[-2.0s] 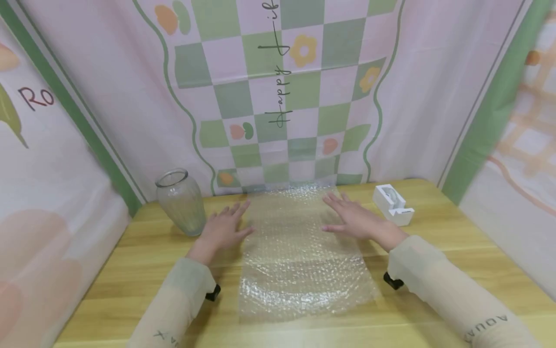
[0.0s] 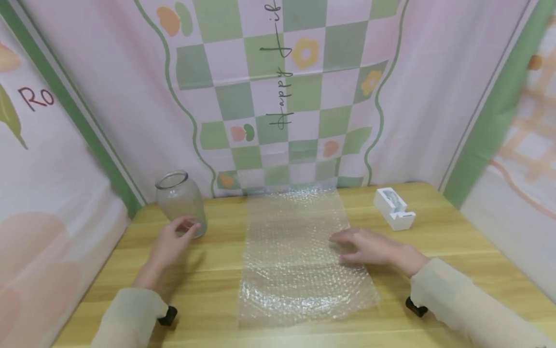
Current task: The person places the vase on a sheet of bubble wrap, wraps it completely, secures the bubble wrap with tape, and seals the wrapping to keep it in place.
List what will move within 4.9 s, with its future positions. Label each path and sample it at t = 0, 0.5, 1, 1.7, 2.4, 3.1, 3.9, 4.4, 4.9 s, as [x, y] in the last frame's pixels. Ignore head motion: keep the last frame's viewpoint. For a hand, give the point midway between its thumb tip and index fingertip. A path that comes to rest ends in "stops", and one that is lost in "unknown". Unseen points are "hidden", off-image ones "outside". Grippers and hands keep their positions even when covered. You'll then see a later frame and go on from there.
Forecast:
left hand: [209, 221] [188, 213] [174, 202] [177, 194] [185, 197] [186, 197] [186, 195] [191, 196] [194, 196]

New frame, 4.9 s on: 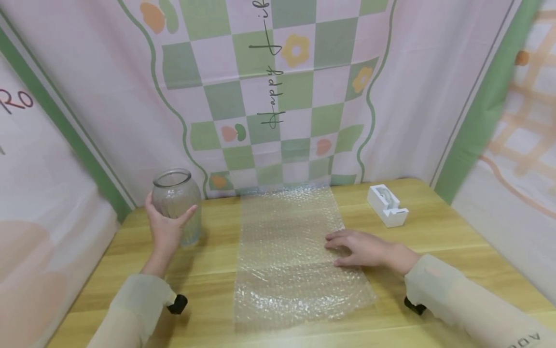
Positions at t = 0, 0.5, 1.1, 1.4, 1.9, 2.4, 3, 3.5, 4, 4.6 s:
clear ribbed glass vase: [178, 206] [186, 208] [195, 210] [201, 212] [214, 212] [229, 218] [245, 228] [261, 240] [271, 250] [281, 256]
left hand: [186, 198] [194, 199] [204, 200] [211, 201] [227, 204] [244, 213] [260, 225] [276, 238] [289, 248] [299, 255]
right hand: [341, 255] [341, 255] [341, 255] [341, 251] [344, 245] [342, 244] [336, 241] [328, 242] [319, 242] [313, 247]

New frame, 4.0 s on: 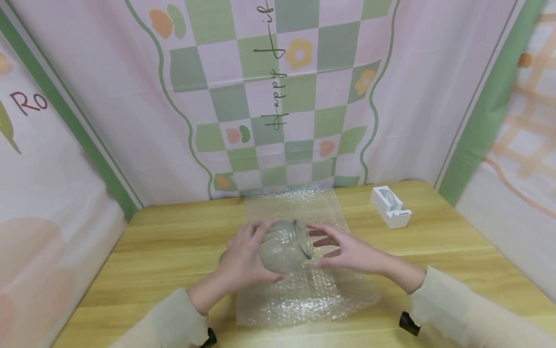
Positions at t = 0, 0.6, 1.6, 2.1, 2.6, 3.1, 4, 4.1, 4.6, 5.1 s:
clear ribbed glass vase: [274, 249] [284, 255] [294, 252] [302, 258] [304, 266] [308, 272] [309, 277] stops
left hand: [292, 248] [302, 255] [291, 251] [289, 261] [292, 269] [295, 275] [296, 279] [296, 279] [302, 280] [309, 289]
right hand: [321, 242] [316, 247] [339, 245] [350, 248] [350, 254] [354, 260] [355, 266] [356, 266] [355, 265] [351, 265]

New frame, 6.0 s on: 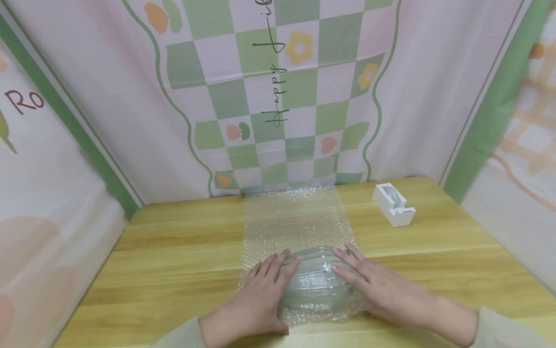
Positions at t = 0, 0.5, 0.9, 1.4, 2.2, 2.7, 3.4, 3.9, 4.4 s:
clear ribbed glass vase: [312, 277] [312, 276] [312, 274] [313, 271] [313, 271] [311, 269] [309, 267] stops
left hand: [307, 293] [306, 285] [306, 280] [310, 286] [310, 285] [309, 274] [310, 269] [307, 265] [309, 263]
right hand: [359, 285] [347, 284] [347, 277] [346, 273] [346, 271] [343, 269] [340, 268] [340, 266] [340, 263]

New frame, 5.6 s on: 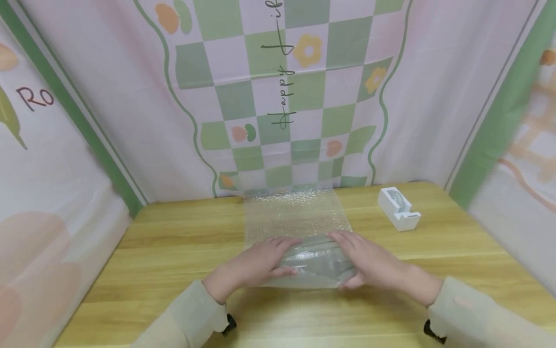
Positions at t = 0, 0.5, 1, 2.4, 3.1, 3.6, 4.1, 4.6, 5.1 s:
right hand: [344, 260] [344, 260] [345, 258] [344, 251] [342, 248] [342, 257] stops

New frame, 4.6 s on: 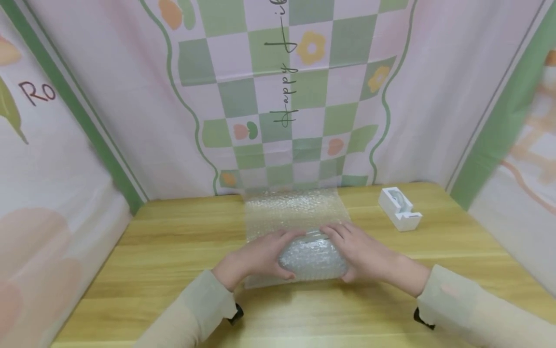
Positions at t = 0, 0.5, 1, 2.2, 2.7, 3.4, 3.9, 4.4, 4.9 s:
left hand: [311, 254] [314, 254] [315, 243] [311, 259] stops

